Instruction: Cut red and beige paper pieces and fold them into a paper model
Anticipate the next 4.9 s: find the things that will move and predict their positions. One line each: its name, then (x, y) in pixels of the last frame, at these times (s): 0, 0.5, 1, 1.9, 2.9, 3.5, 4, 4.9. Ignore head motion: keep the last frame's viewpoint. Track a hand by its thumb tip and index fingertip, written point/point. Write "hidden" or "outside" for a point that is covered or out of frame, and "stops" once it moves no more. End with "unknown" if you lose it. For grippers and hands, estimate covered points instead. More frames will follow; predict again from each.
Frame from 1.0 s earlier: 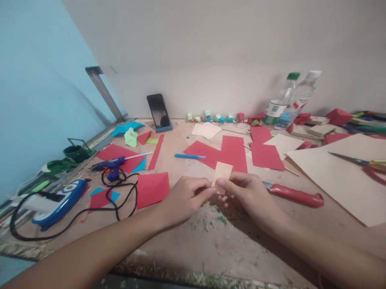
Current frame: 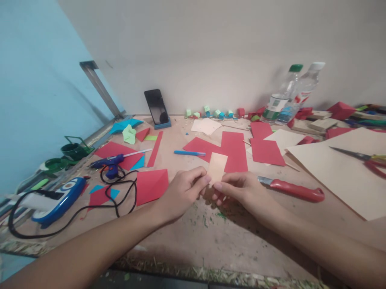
small folded beige paper: (216, 169) (219, 170) (217, 179) (216, 189) (217, 197) (214, 194) (216, 185) (215, 190)
left hand: (211, 177)/(204, 192) (216, 180)/(207, 194) (217, 181)/(207, 194) (217, 183)/(206, 197) (219, 191)/(207, 203) (219, 188)/(203, 200) (218, 184)/(205, 198) (217, 184)/(207, 197)
right hand: (209, 182)/(215, 197) (210, 184)/(215, 197) (210, 181)/(224, 200) (217, 175)/(232, 197) (217, 180)/(218, 188) (215, 181)/(223, 194) (212, 179)/(223, 197) (214, 180)/(230, 198)

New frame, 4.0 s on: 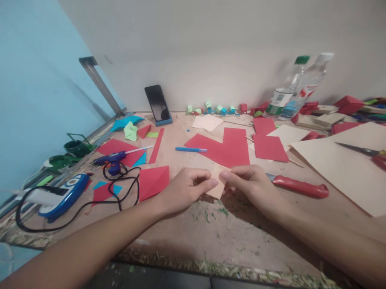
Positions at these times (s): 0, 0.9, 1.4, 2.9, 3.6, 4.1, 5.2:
small folded beige paper: (218, 181) (217, 186) (217, 188) (216, 171) (217, 173) (217, 175) (213, 182)
left hand: (220, 180)/(207, 194) (219, 180)/(209, 193) (218, 178)/(210, 188) (215, 174)/(212, 173) (211, 171)/(211, 170) (212, 172)/(212, 168) (206, 175)/(215, 178)
right hand: (214, 175)/(225, 193) (216, 176)/(232, 195) (213, 178)/(227, 194) (217, 179)/(207, 168) (220, 173)/(224, 181) (220, 175)/(216, 178) (215, 175)/(210, 177)

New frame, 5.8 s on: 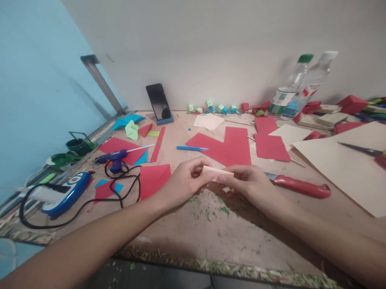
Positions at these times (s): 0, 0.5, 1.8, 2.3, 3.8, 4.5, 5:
small folded beige paper: (217, 174) (220, 174) (214, 166) (215, 169) (214, 167) (218, 170) (217, 173)
left hand: (219, 172)/(215, 174) (218, 170)/(215, 180) (218, 164)/(206, 166) (220, 171)/(212, 181) (220, 171)/(210, 177) (215, 166)/(209, 179) (213, 166)/(210, 184)
right hand: (214, 176)/(214, 182) (214, 180)/(215, 186) (217, 172)/(216, 184) (217, 175)/(220, 185) (221, 171)/(224, 181) (214, 182)/(216, 192) (212, 186)/(220, 198)

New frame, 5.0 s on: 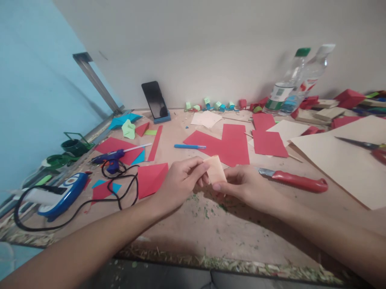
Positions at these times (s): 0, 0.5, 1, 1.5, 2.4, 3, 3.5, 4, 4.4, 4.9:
small folded beige paper: (215, 170) (225, 161) (223, 164) (222, 171) (217, 187) (214, 178) (211, 174) (208, 167) (208, 164) (212, 162)
left hand: (210, 163)/(207, 181) (219, 179)/(217, 183) (217, 180)/(215, 188) (221, 180)/(214, 184) (216, 174)/(214, 186) (211, 165)/(208, 177) (207, 161)/(203, 174) (201, 155)/(199, 166) (200, 151)/(198, 163) (203, 154)/(200, 164)
right hand: (209, 183)/(217, 195) (218, 167)/(221, 178) (215, 169)/(219, 180) (214, 175)/(218, 185) (219, 173)/(224, 189) (212, 177)/(231, 193) (210, 180)/(215, 195) (211, 181)/(211, 188) (216, 175)/(214, 183) (219, 173)/(216, 180)

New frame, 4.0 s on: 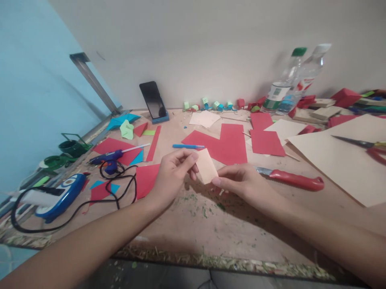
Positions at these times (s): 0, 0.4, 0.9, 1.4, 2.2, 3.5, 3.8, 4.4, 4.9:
small folded beige paper: (206, 166) (206, 163) (209, 162) (208, 160) (215, 174) (205, 177) (207, 177) (213, 170) (212, 173)
left hand: (199, 155)/(197, 166) (198, 151)/(196, 163) (200, 153)/(198, 164) (198, 151)/(197, 161) (209, 162)/(206, 174) (205, 161)/(201, 169) (206, 161)/(200, 170) (212, 168)/(205, 178) (221, 177)/(212, 178)
right hand: (209, 180)/(209, 187) (214, 175)/(212, 183) (217, 173)/(213, 180) (220, 168)/(217, 179) (214, 175)/(221, 190) (213, 179)/(223, 198) (214, 179)/(220, 197) (216, 168)/(221, 179) (210, 176)/(206, 175)

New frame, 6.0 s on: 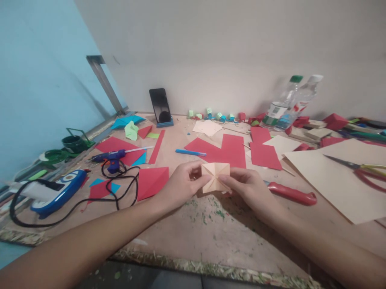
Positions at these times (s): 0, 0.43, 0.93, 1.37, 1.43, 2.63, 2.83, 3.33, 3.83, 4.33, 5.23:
small folded beige paper: (215, 177) (217, 177) (219, 173) (220, 170) (220, 170) (217, 161) (216, 161) (217, 175) (223, 181) (224, 182) (225, 183)
left hand: (214, 177)/(215, 175) (209, 177)/(210, 163) (200, 178)/(213, 179) (214, 183)/(217, 180) (213, 182)/(216, 179) (211, 170)/(210, 174) (208, 168)/(205, 168) (213, 179)/(209, 152) (218, 179)/(217, 175) (217, 179)/(218, 180) (218, 179)/(219, 182)
right hand: (218, 178)/(215, 180) (219, 177)/(217, 181) (222, 174)/(221, 178) (222, 175)/(222, 176) (222, 174)/(221, 176) (223, 173)/(221, 174) (221, 175)/(221, 181) (218, 184)/(226, 161) (215, 184)/(215, 189) (217, 183)/(220, 197) (219, 181)/(225, 197)

